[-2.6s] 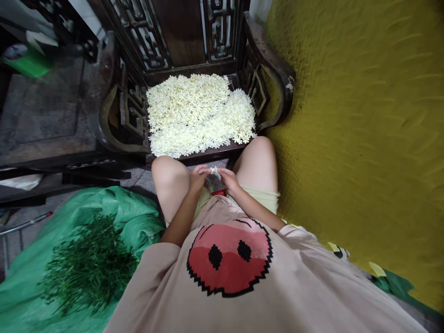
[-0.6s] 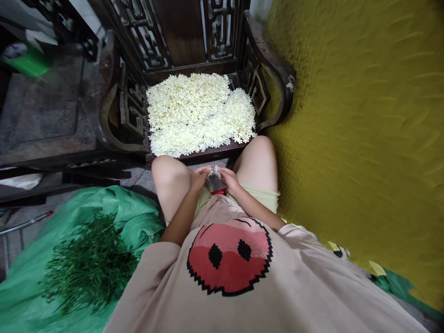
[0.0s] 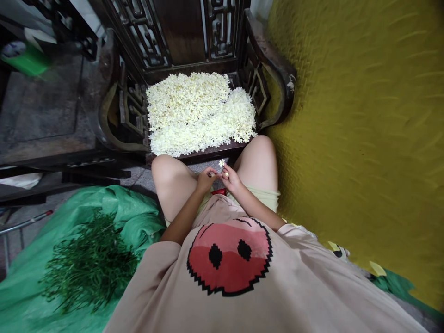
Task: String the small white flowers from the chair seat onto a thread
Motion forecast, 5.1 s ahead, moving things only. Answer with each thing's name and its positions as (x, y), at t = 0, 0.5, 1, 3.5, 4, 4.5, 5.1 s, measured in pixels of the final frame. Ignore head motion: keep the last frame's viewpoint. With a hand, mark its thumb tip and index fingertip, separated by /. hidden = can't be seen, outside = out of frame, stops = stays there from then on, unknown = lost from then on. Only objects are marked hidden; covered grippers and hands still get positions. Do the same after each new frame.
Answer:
small bunch of white flowers: (222, 164) (224, 162) (266, 138) hidden (257, 141) (235, 134) (229, 141)
left hand: (221, 175)/(216, 174) (204, 162)/(201, 165) (169, 128)/(165, 129) unknown
right hand: (222, 162)/(225, 169) (225, 162)/(227, 167) (268, 138)/(267, 138) unknown

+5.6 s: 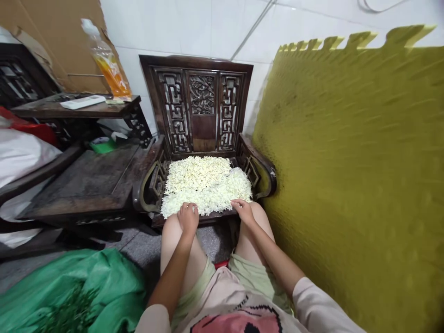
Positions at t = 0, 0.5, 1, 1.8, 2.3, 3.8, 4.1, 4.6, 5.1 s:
small bunch of white flowers: (232, 202) (237, 206) (226, 210) (220, 217) stops
left hand: (195, 208)/(196, 207) (196, 197)/(196, 198) (217, 211)/(215, 210) (220, 217)/(220, 218) stops
right hand: (232, 203)/(232, 203) (236, 205)/(235, 208) (226, 209)/(225, 212) (221, 216)/(220, 217) (222, 215)/(220, 217) (220, 217)/(217, 220) (221, 214)/(220, 221) (221, 215)/(225, 224) (220, 218)/(220, 224)

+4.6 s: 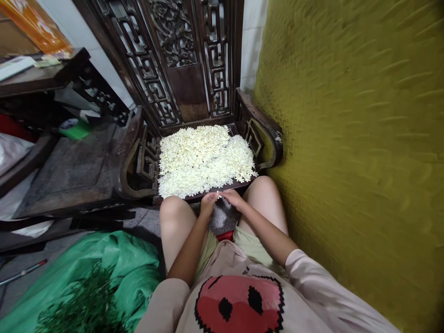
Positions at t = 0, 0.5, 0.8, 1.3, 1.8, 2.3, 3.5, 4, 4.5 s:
left hand: (219, 194)/(217, 195) (218, 194)/(218, 196) (219, 195)/(217, 196) (218, 195)/(218, 196) (218, 194)/(219, 198) (207, 185)/(206, 188) (215, 192)/(214, 194) (218, 192)/(218, 191) (220, 193)/(220, 193)
right hand: (218, 192)/(224, 200) (218, 194)/(219, 200) (219, 193)/(219, 199) (216, 194)/(216, 197) (217, 192)/(219, 194) (224, 187)/(223, 189) (216, 192)/(215, 194) (217, 192)/(220, 191) (220, 192)/(220, 192)

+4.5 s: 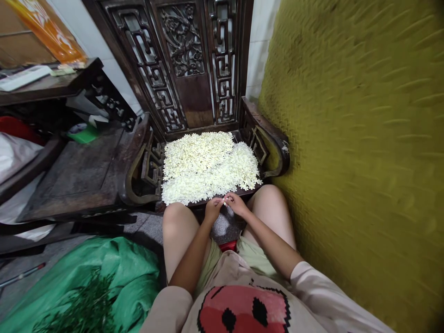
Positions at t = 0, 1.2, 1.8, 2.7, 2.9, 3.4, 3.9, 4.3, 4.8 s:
small bunch of white flowers: (225, 202) (221, 199) (222, 199) (227, 193) (221, 199) stops
right hand: (224, 200)/(225, 200) (222, 199)/(222, 201) (224, 197)/(223, 200) (229, 191)/(228, 194) (223, 197)/(223, 198) stops

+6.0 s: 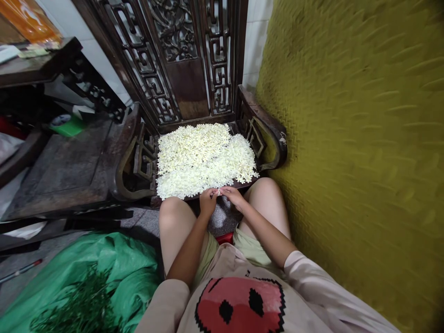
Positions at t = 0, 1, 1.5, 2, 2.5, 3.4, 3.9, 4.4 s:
left hand: (217, 192)/(219, 193) (214, 189)/(214, 191) (216, 190)/(216, 191) (218, 190)/(217, 190) (219, 192)/(219, 192) (209, 186)/(206, 188) (195, 174)/(192, 175) (221, 193)/(221, 192)

